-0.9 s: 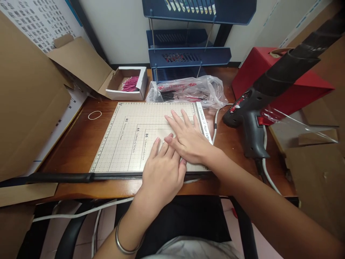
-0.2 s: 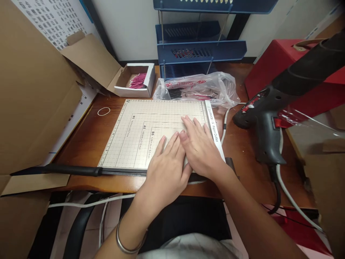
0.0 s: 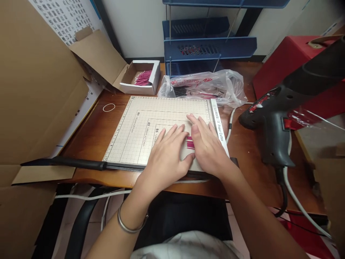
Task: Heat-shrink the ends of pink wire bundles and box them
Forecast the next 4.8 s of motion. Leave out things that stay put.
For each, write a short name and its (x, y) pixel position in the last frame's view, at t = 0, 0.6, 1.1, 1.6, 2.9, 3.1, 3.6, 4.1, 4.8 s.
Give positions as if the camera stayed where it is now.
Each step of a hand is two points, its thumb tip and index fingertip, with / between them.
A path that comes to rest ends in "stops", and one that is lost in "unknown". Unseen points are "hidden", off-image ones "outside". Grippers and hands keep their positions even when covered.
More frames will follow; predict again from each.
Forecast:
bundle of pink wires with black sleeves: (190, 142) (189, 143) (189, 144) (190, 144) (189, 144) (190, 144) (191, 144) (193, 144) (201, 144)
left hand: (190, 152)/(190, 134) (188, 145)/(190, 140) (188, 156)/(187, 139) (189, 156)/(187, 137) (196, 167)/(189, 142) (197, 167)/(191, 141) (203, 160)/(199, 134) (189, 150)/(190, 141) (205, 160)/(202, 138)
right hand: (192, 126)/(186, 117) (194, 137)/(186, 119) (194, 139)/(185, 119) (194, 139)/(186, 119) (194, 138)/(185, 120) (193, 137)/(185, 120) (197, 125)/(193, 115) (197, 126)/(194, 115) (206, 120)/(195, 114)

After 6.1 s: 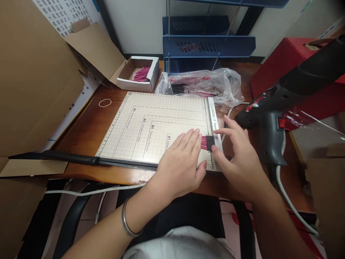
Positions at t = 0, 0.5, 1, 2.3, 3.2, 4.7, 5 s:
black heat gun: (280, 96) (280, 96) (280, 96) (280, 96) (280, 96) (280, 96) (292, 87)
right hand: (213, 147)/(211, 135) (214, 151)/(212, 134) (208, 140)/(214, 129) (222, 131)/(216, 125) (215, 145)/(212, 130) (241, 128)/(249, 113) (265, 135)/(288, 117)

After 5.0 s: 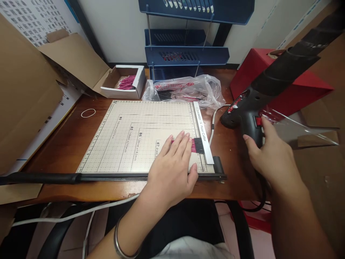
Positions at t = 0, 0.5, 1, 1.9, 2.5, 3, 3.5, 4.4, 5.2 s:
left hand: (197, 162)/(192, 139) (197, 162)/(193, 137) (193, 167)/(191, 143) (192, 168)/(194, 151) (182, 155)/(178, 130) (193, 152)/(190, 132) (193, 151)/(191, 131) (194, 151)/(192, 132) (195, 147)/(192, 131)
right hand: (248, 134)/(264, 116) (247, 135)/(260, 117) (213, 153)/(225, 123) (203, 149)/(208, 131) (204, 140)/(198, 135) (201, 140)/(196, 140) (201, 140)/(197, 142) (202, 147)/(203, 135) (201, 146)/(204, 134)

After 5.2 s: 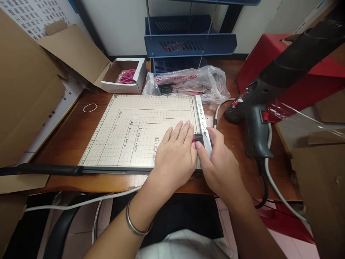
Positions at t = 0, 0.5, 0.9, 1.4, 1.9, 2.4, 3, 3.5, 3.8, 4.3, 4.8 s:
bundle of pink wires with black sleeves: (194, 140) (194, 139) (194, 139) (194, 140) (195, 140) (195, 141) (196, 141) (195, 141) (195, 140) (195, 141) (186, 141)
left hand: (194, 143)/(192, 126) (194, 143)/(192, 126) (195, 143)/(192, 126) (195, 143)/(193, 126) (195, 143)/(193, 126) (194, 143)/(193, 126) (195, 144)/(193, 126) (194, 143)/(193, 126) (194, 143)/(193, 125) (195, 144)/(193, 126) (170, 136)/(167, 114)
right hand: (201, 142)/(205, 130) (202, 147)/(205, 129) (204, 143)/(204, 130) (202, 140)/(204, 126) (203, 136)/(203, 123) (202, 132)/(201, 122) (199, 133)/(199, 137) (200, 133)/(199, 131) (202, 139)/(202, 128) (244, 127)/(254, 111) (251, 127)/(266, 108)

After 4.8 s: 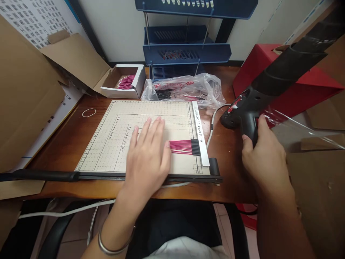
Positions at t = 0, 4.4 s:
left hand: (167, 142)/(164, 121) (160, 142)/(147, 165)

